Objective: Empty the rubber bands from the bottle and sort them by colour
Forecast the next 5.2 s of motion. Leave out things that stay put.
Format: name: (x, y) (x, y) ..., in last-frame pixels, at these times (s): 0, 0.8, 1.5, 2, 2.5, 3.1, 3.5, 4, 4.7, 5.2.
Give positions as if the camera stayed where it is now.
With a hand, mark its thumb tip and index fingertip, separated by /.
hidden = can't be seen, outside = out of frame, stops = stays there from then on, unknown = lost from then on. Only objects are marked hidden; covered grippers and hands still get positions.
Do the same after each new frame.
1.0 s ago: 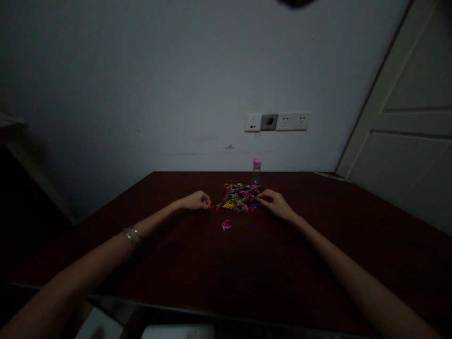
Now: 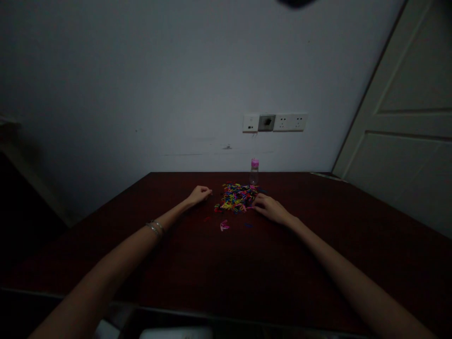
pink rubber band: (251, 208) (227, 223) hidden hidden hidden hidden hidden hidden hidden hidden
red rubber band: (216, 210) (216, 211) (208, 214) (208, 219) (208, 219) (208, 219) (208, 219) (208, 219) hidden hidden
pink rubber band: hidden hidden hidden hidden (245, 209) (245, 209) (247, 208) (228, 225) hidden hidden
left hand: (212, 191)/(211, 196) (215, 212)/(212, 210) (204, 215)/(206, 215) (209, 195)/(206, 202) (213, 183)/(215, 190) (212, 184)/(215, 191) (212, 184)/(215, 191) (218, 189)/(217, 194) (235, 215)/(232, 213) (229, 210)/(230, 211)
right hand: (253, 208)/(252, 209) (233, 222)/(231, 221) (251, 205)/(249, 206) (250, 208)/(247, 209) (250, 209)/(248, 209) (247, 210)/(247, 210) (249, 208)/(249, 208) (232, 226)/(231, 226) (253, 205)/(252, 205) (253, 206)/(251, 206)

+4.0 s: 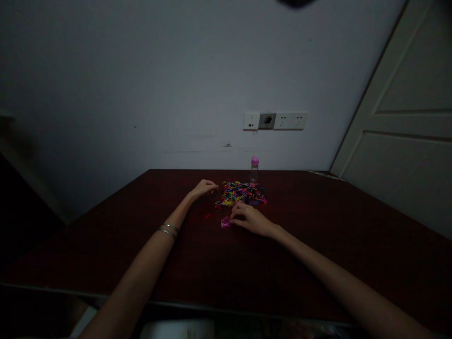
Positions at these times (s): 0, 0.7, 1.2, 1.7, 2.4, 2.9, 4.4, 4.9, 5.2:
blue rubber band: hidden (235, 209) (233, 206) (246, 217) (248, 221) stops
yellow rubber band: hidden hidden hidden hidden hidden (244, 206) (261, 221) stops
left hand: (218, 186)/(217, 191) (235, 212)/(232, 210) (229, 207)/(230, 208) (240, 217)/(242, 218) (217, 184)/(218, 189) (210, 182)/(211, 187) (231, 192)/(231, 195) (238, 208)/(241, 207) (235, 206)/(237, 205)
right hand: (232, 222)/(231, 222) (253, 202)/(252, 202) (253, 203)/(251, 203) (253, 203)/(251, 203) (253, 204)/(251, 203) (244, 206)/(244, 206) (265, 219)/(263, 216) (267, 214)/(264, 214) (271, 207)/(267, 207)

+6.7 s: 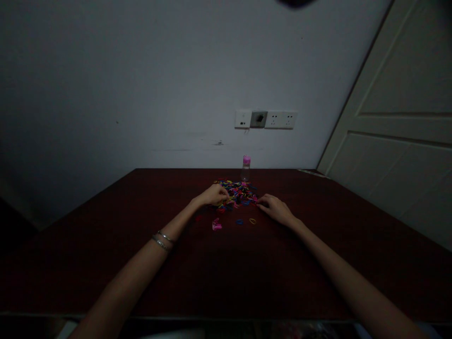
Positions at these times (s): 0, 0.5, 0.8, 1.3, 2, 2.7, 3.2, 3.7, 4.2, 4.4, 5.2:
yellow rubber band: (231, 201) (251, 212) (254, 222) (253, 221) (253, 221) (253, 221) (253, 221) (253, 221) hidden hidden hidden
coral red rubber band: hidden hidden hidden hidden (257, 200) (268, 206) (269, 218) (269, 218) (269, 218) (268, 218) (242, 202)
left hand: (228, 198)/(229, 201) (250, 207)/(250, 210) (254, 218)/(256, 220) (240, 194)/(240, 200) (217, 185)/(220, 190) (216, 186)/(218, 191) (216, 187)/(218, 192) (210, 187)/(212, 191) stops
right hand: (259, 206)/(256, 204) (259, 205)/(256, 204) (258, 204)/(257, 204) (259, 203)/(257, 204) (259, 201)/(258, 202) (268, 204)/(269, 208) (265, 209)/(269, 213) (262, 199)/(261, 201) (262, 204)/(260, 203) (270, 218)/(266, 214) (244, 204)/(242, 204)

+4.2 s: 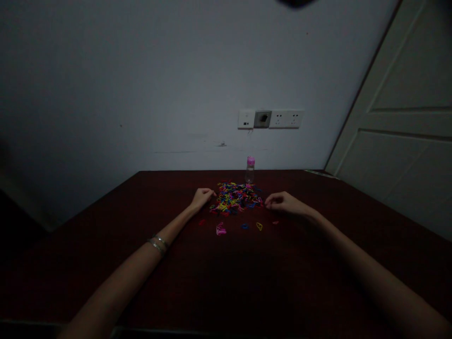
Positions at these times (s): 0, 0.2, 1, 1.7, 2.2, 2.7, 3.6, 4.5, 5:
coral red rubber band: (275, 222) (274, 222) (246, 205) (204, 225) stops
left hand: (214, 192)/(215, 197) (214, 193)/(216, 197) (214, 192)/(216, 197) (214, 193)/(216, 197) (215, 193)/(217, 199) (209, 203)/(211, 204) (207, 208)/(210, 210) (207, 206)/(210, 208) (209, 203)/(212, 205)
right hand: (268, 207)/(266, 206) (277, 222)/(272, 217) (248, 207)/(247, 207) (220, 212)/(215, 210) (265, 197)/(263, 195) (265, 197)/(263, 196) stops

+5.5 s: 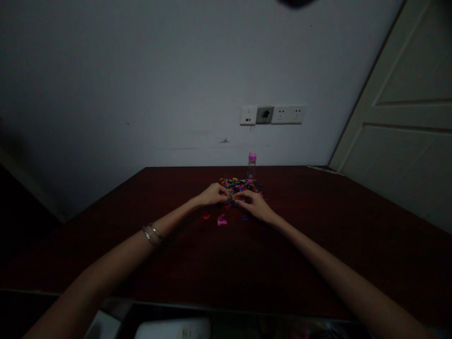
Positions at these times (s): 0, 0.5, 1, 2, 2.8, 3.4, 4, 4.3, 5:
yellow rubber band: (231, 198) (236, 198) (252, 208) (259, 217) stops
blue rubber band: hidden hidden hidden (256, 192) (245, 211) (245, 217) stops
black rubber band: hidden hidden hidden hidden hidden (234, 205) (258, 198) (272, 210) hidden
left hand: (227, 199)/(229, 201) (233, 201)/(235, 203) (246, 208)/(249, 209) (248, 211)/(251, 210) (216, 181)/(217, 184) stops
right hand: (237, 201)/(234, 197) (241, 199)/(240, 199) (253, 190)/(252, 189) (258, 193)/(255, 189) (248, 212)/(244, 209) (237, 207)/(236, 207) (257, 198)/(259, 200) (275, 210)/(275, 211) (269, 198)/(268, 197)

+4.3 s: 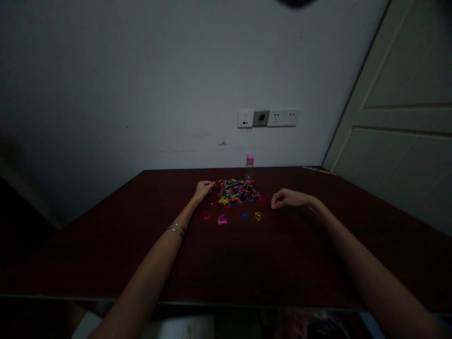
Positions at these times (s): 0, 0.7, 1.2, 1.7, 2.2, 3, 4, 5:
pink rubber band: hidden (262, 198) (263, 198) (240, 204) (227, 218) stops
red rubber band: hidden hidden (215, 186) (213, 187) (213, 200) (207, 216) stops
left hand: (216, 183)/(215, 188) (214, 182)/(215, 187) (214, 182)/(216, 187) (212, 184)/(213, 187) (212, 199)/(215, 200) (210, 201)/(213, 203) (220, 198)/(222, 200) (230, 184)/(227, 192)
right hand: (273, 209)/(273, 210) (267, 198)/(266, 197) (266, 200)/(265, 200) (243, 205)/(243, 205) (232, 217)/(230, 217) (249, 198)/(247, 199) (259, 192)/(257, 193) (265, 195)/(263, 194)

